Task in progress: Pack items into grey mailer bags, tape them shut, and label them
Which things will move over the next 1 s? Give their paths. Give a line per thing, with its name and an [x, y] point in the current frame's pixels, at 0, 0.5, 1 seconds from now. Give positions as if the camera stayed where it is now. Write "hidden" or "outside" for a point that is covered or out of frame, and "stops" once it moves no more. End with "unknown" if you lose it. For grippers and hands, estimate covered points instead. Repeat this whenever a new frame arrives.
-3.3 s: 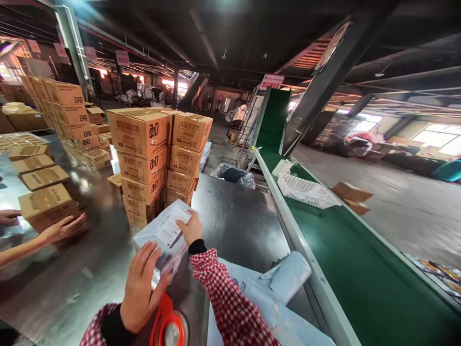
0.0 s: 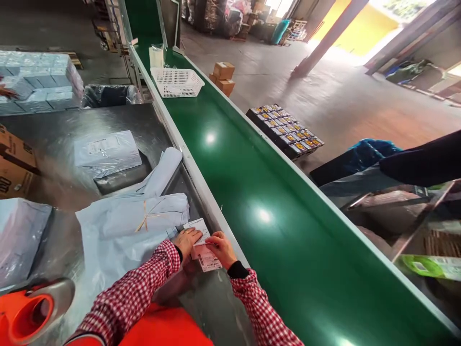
single white shipping label: [209, 257] [123, 252] outside

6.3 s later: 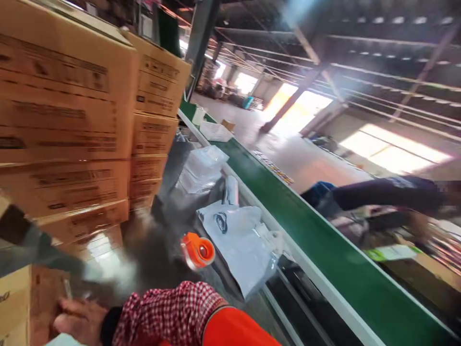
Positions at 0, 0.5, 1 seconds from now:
orange tape dispenser: [198, 251] [207, 251] [221, 253]
empty grey mailer bag: [241, 252] [241, 252] [259, 263]

